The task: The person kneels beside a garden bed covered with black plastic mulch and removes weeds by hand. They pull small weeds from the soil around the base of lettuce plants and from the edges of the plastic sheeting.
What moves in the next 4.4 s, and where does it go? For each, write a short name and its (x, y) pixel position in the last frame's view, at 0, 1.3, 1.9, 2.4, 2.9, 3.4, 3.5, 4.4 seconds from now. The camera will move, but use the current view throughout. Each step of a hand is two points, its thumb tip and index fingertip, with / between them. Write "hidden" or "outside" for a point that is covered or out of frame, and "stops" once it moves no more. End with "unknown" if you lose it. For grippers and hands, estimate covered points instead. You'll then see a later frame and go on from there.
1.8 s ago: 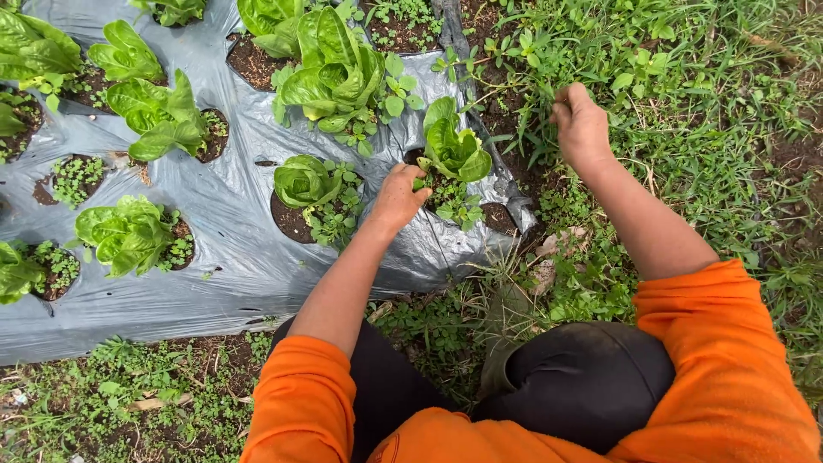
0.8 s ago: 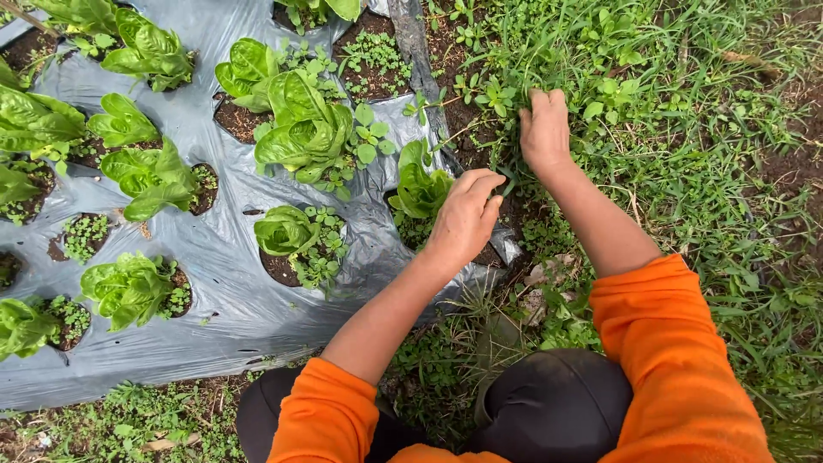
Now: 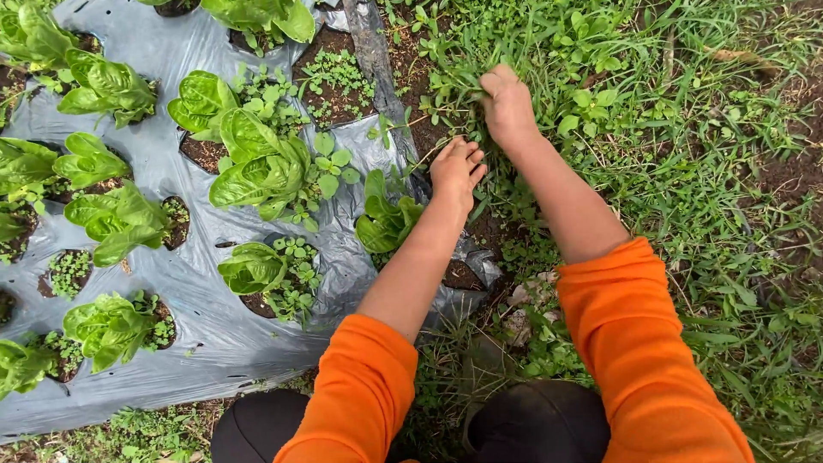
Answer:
long-stemmed weed: (422, 157) (416, 160) (444, 123) (458, 155) (502, 233) hidden hidden hidden
bunch of grass and weeds: hidden (471, 80) (496, 131) (500, 152) (500, 115) (564, 98) (567, 110) (507, 154)
left hand: (464, 144)/(463, 136) (451, 155)/(466, 167) (472, 144)/(461, 142) (480, 174)/(472, 170) (502, 237)/(490, 223) (497, 225)/(484, 214) (489, 215)/(473, 205) (486, 174)/(485, 185)
right hand: (477, 93)/(479, 97) (464, 123)/(465, 118) (485, 166)/(513, 157) (499, 185)/(506, 189) (490, 139)/(501, 143) (560, 110)/(571, 112) (562, 134)/(568, 135) (499, 166)/(509, 185)

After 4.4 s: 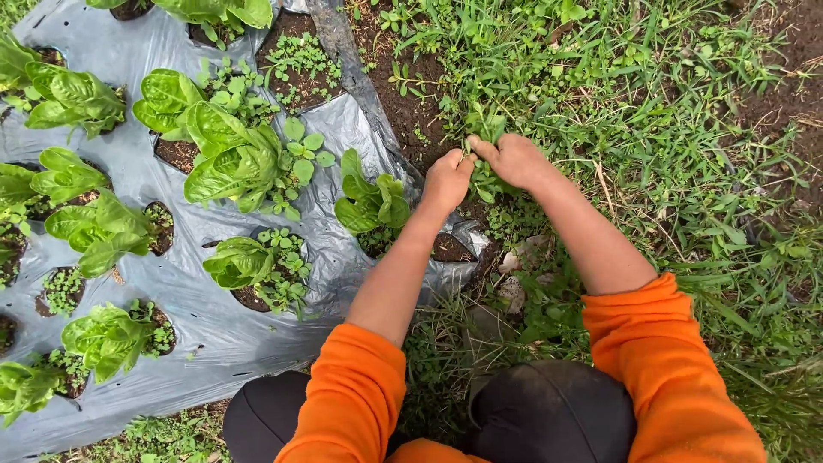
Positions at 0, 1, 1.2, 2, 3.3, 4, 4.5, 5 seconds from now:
long-stemmed weed: hidden (471, 221) (532, 262) hidden hidden hidden hidden hidden
bunch of grass and weeds: (485, 131) (486, 170) (560, 211) hidden hidden hidden hidden hidden
thin grass tuft: hidden hidden hidden hidden (439, 57) (491, 177) (490, 165) (489, 180)
grass blades: hidden hidden hidden hidden (492, 67) (487, 28) (489, 44) hidden
left hand: (468, 155)/(469, 167) (483, 225)/(464, 215) (533, 268)/(515, 268) (461, 161)/(441, 138) (450, 78)/(449, 98) (491, 186)/(482, 197) (488, 184)/(478, 175) (490, 188)/(485, 201)
right hand: (477, 144)/(491, 163) (497, 198)/(501, 192) (563, 227)/(584, 204) (496, 116)/(505, 132) (489, 80)/(479, 93) (439, 53)/(452, 32) (495, 57)/(509, 76) outside

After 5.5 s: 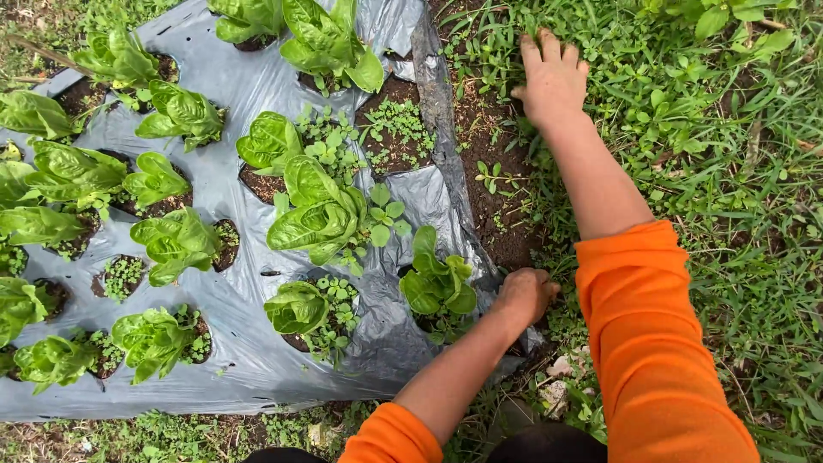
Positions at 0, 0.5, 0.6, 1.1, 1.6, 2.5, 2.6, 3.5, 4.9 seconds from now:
thin grass tuft: (553, 280) (553, 276) (558, 263) hidden hidden hidden hidden hidden hidden
creeping weed clump: (495, 54) (525, 58) (544, 87) hidden hidden hidden hidden hidden hidden
small branching weed: (490, 176) (490, 176) (490, 176) (490, 176) (490, 176) (490, 176) (490, 176) (526, 183) (633, 214)
left hand: (561, 285)/(552, 277) (555, 283)/(546, 296) (550, 282)/(542, 269) (607, 360)/(634, 329) (522, 263)/(509, 245) (478, 253)/(471, 231) (460, 251)/(450, 230) (496, 186)/(502, 181) (490, 208)/(489, 195)
right hand: (512, 92)/(526, 33) (534, 77)/(542, 78) (546, 104)/(550, 107) (620, 200)/(628, 169) (551, 133)/(563, 151) (499, 127)/(493, 127) (505, 96)/(505, 92) (538, 181)/(525, 178) (624, 220)/(620, 218)

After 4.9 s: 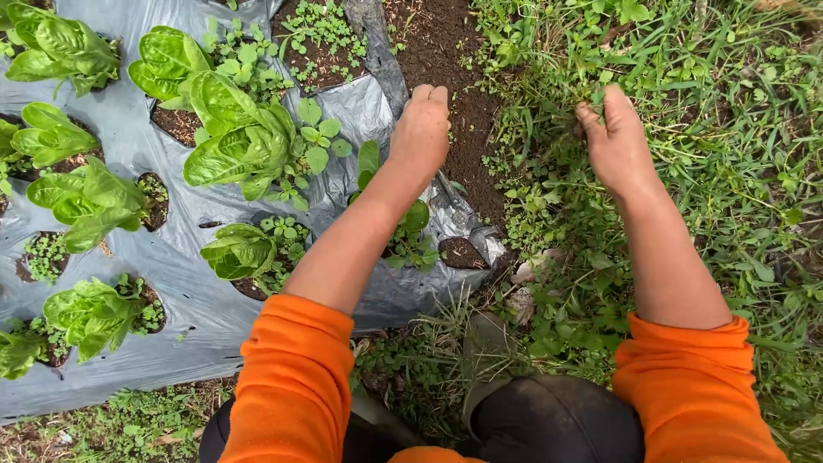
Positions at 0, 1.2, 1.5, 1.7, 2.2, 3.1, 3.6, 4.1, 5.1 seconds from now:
left hand: (445, 123)/(441, 108) (459, 80)/(454, 83) (418, 94)/(418, 93) (423, 105)/(422, 101) (444, 105)/(443, 99) (464, 108)/(470, 107) (531, 223)/(552, 201) (491, 211)/(487, 181) (506, 217)/(524, 197)
right hand: (583, 111)/(580, 110) (470, 63)/(465, 46) (489, 57)/(494, 49) (451, 138)/(444, 93) (454, 156)/(451, 116) (495, 178)/(494, 142) (578, 165)/(574, 138) (545, 173)/(548, 166) (521, 152)/(524, 152)

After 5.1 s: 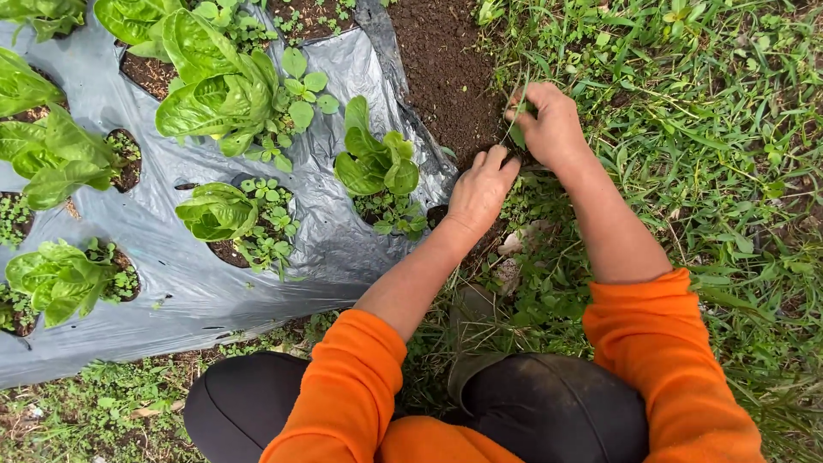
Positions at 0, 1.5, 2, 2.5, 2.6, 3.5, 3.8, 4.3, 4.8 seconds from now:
broad-leaved weed clump: (403, 217) (403, 217) (403, 217) (403, 217) (403, 217) (403, 217) (403, 217) (387, 225) (400, 230)
left hand: (492, 185)/(511, 164) (477, 220)/(518, 189) (558, 253)/(562, 251) (483, 263)/(489, 267) (409, 260)/(417, 255) (382, 246)/(380, 212) (387, 234)/(378, 200) (379, 234)/(376, 235) (370, 219)/(364, 218)
right hand: (510, 116)/(513, 115) (586, 167)/(587, 94) (513, 146)/(516, 145) (471, 150)/(472, 142) (521, 142)/(527, 137) (424, 216)/(411, 192) (453, 211)/(448, 200) (395, 215)/(395, 214) (402, 218)/(403, 220)

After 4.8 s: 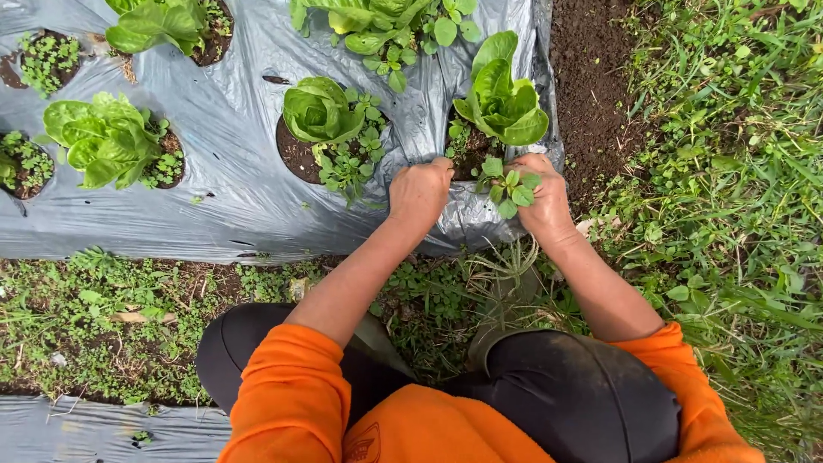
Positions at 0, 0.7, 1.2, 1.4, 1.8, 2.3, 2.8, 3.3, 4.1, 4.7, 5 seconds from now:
broad-leaved weed clump: (508, 186) (496, 165) (522, 170) (549, 154) (575, 156) (532, 175) (526, 182) (517, 178) (450, 165) (467, 164) (440, 139)
small weed seedlings: hidden hidden (464, 131) (468, 151) (467, 169) (472, 173) (461, 126) (469, 180) (430, 167) (409, 150) (397, 141)
left hand: (451, 175)/(444, 172) (450, 173)/(446, 153) (464, 156)/(461, 157) (457, 168)/(460, 170) (458, 179)/(462, 179) (479, 182)/(476, 177) (472, 132)/(453, 130) (467, 190)/(462, 186) (427, 175)/(422, 168) (455, 120)/(457, 122) (412, 143)/(415, 141)
right hand: (501, 178)/(501, 180) (506, 163)/(501, 154) (509, 154)/(500, 157) (526, 170)/(521, 163) (549, 171)/(535, 165) (518, 199)/(539, 184) (529, 196)/(536, 192) (519, 181)/(514, 178) (474, 169)/(466, 164) (490, 174)/(470, 154) (455, 134)/(439, 114)

